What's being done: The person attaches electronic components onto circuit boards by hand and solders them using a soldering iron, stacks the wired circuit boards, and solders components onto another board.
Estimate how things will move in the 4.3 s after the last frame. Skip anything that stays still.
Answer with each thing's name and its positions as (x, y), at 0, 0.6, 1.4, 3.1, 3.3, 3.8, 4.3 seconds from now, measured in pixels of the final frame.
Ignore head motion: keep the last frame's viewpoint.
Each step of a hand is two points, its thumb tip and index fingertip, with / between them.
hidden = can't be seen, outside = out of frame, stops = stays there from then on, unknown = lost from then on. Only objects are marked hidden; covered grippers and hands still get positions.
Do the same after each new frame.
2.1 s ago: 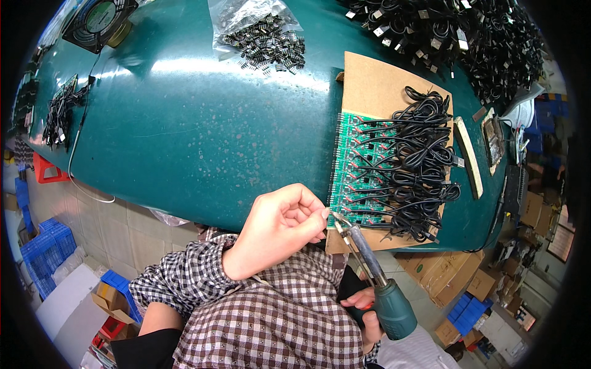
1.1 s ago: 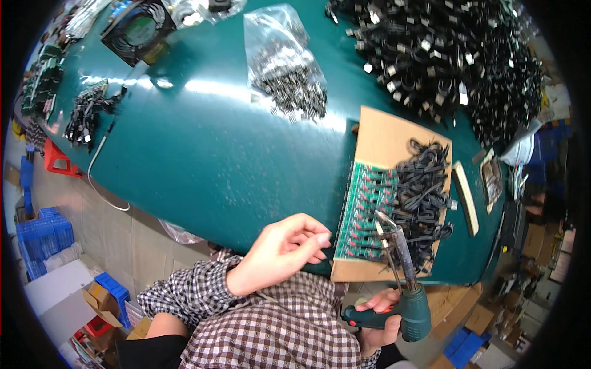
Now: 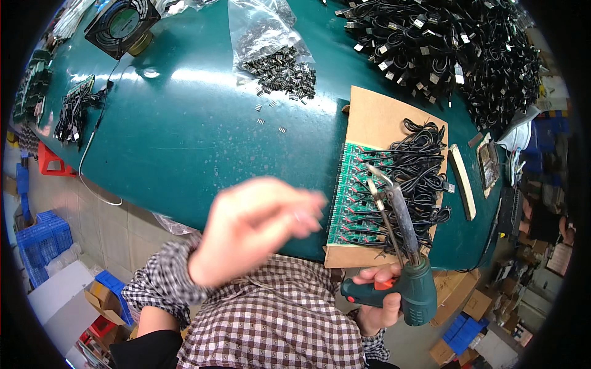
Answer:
green soldering gun: (414, 277) (396, 275) (391, 283) (379, 312) (380, 312) stops
small pin connector: (319, 210) (355, 270) (338, 272) hidden (329, 238) stops
left hand: (301, 212)/(313, 203) (339, 276)/(349, 265) (322, 277)/(327, 269) unknown
right hand: (394, 296)/(390, 263) (345, 277)/(361, 268) (339, 282)/(357, 276) (362, 327)/(354, 317) (362, 326)/(353, 315) (359, 327)/(353, 318) (365, 332)/(366, 310)

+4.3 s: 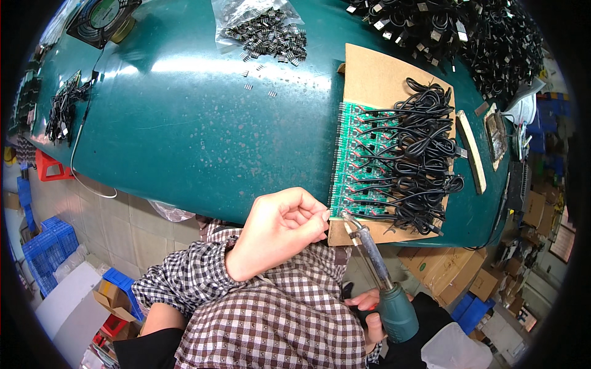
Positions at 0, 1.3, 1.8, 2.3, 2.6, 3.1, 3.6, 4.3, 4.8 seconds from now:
green soldering gun: (392, 300) (390, 294) (386, 298) (393, 300) (408, 302) (472, 250) (488, 186) (505, 201) (505, 201)
left hand: (325, 216)/(322, 216) (325, 212)/(322, 214) (323, 213)/(320, 215) (325, 212)/(322, 213) (319, 212)/(320, 214) (284, 169)/(288, 163) (282, 153)/(280, 142) (281, 163)/(282, 145) (268, 165)/(297, 136)
right hand: (374, 318)/(375, 293) (372, 310)/(367, 294) (367, 315)/(363, 301) (377, 313)/(371, 297) (394, 317)/(389, 291) (482, 248)/(474, 236) (503, 180)/(490, 175) (506, 216)/(520, 212) (413, 235)/(435, 222)

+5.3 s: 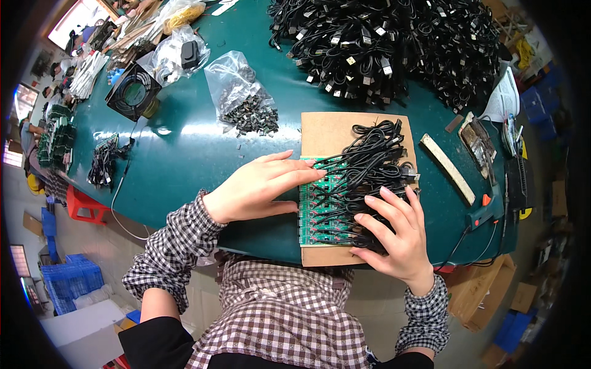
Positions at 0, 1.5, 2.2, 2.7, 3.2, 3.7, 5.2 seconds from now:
green circuit board strip with black cables: (308, 200) (373, 113) (361, 102) (370, 98) (349, 115) (366, 107) outside
green circuit board strip with black cables: (332, 200) (397, 126) (384, 103) (390, 108) (378, 112) (387, 119) (476, 208)
left hand: (293, 206)/(320, 176) (364, 115)/(359, 102) (358, 97)/(347, 89) (359, 101)/(354, 92) (351, 119)/(338, 108) (356, 115)/(349, 98) outside
right hand: (360, 250)/(364, 219) (390, 127)/(406, 106) (384, 107)/(391, 93) (379, 112)/(388, 94) (365, 125)/(393, 100) (386, 126)/(410, 102) (501, 221)/(498, 206)

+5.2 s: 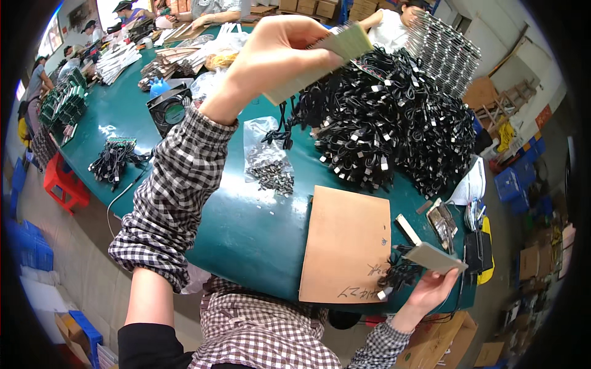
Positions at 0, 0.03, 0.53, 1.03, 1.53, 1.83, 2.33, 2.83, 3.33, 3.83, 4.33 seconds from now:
green circuit board strip with black cables: (320, 63) (326, 64) (348, 255) (247, 177) (92, 166) (95, 131) (124, 141) (121, 139) (113, 141) (120, 139) (120, 139)
green circuit board strip with black cables: (434, 259) (428, 259) (310, 261) (310, 261) (310, 261) (310, 261) (310, 261) (310, 261) (310, 261) (316, 252) (318, 254)
left hand: (337, 62)/(337, 47) (336, 63)/(338, 48) (288, 262)/(292, 256) (173, 222)/(196, 202) (64, 181)/(72, 181) (76, 134)/(81, 139) (126, 143)/(115, 137) (111, 144)/(106, 133) (94, 142)/(91, 133) (308, 263)/(299, 255) (303, 265)/(297, 254)
right hand: (454, 269)/(453, 260) (454, 272)/(453, 264) (369, 218)/(373, 194) (244, 171)/(250, 178) (254, 184)/(254, 182) (340, 168)/(324, 180) (379, 217)/(365, 221) (392, 243)/(395, 233) (368, 240)/(379, 220) (350, 243)/(335, 226) (362, 277)/(358, 265)

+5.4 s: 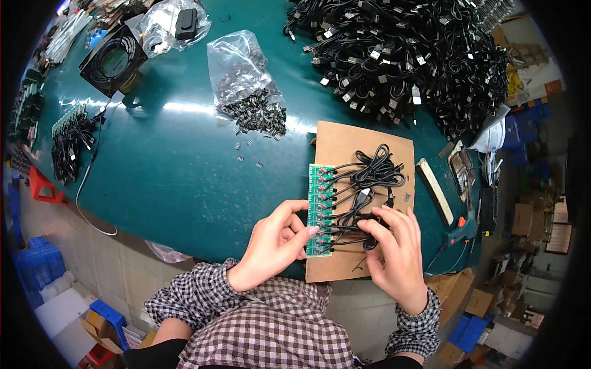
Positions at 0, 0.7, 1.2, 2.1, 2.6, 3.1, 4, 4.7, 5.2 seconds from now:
green soldering gun: (466, 227) (466, 227) (468, 227) (470, 227) (495, 249) (525, 280) (399, 213) (432, 251) (399, 264)
small pin connector: hidden hidden hidden hidden hidden (264, 148) (342, 232) (308, 190) (312, 174)
left hand: (314, 232)/(308, 207) (313, 232)/(308, 208) (306, 209)/(305, 190) (314, 219)/(314, 189) (256, 159)/(254, 153) (263, 163)/(259, 158) (328, 239)/(333, 229) (303, 193)/(301, 196) (310, 173)/(306, 178)
right hand: (369, 254)/(366, 221) (373, 247)/(376, 216) (460, 213)/(468, 206) (460, 225)/(454, 241) unknown

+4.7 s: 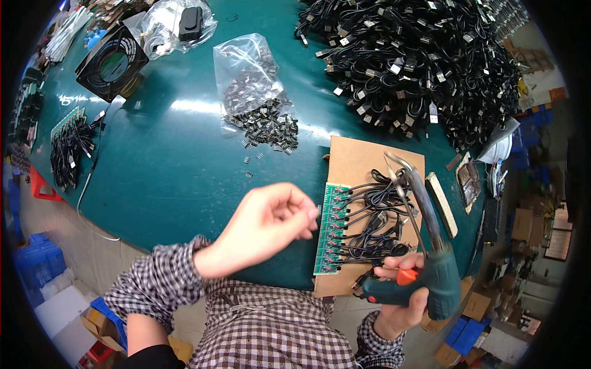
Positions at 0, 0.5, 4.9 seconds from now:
green soldering gun: (437, 269) (404, 275) (383, 267)
small pin connector: (319, 208) (321, 189) (322, 191)
left hand: (313, 213)/(311, 214) (319, 189)/(315, 193) (320, 191)/(316, 195)
right hand: (423, 292)/(414, 255) (393, 297)/(391, 268) (366, 286)/(375, 266)

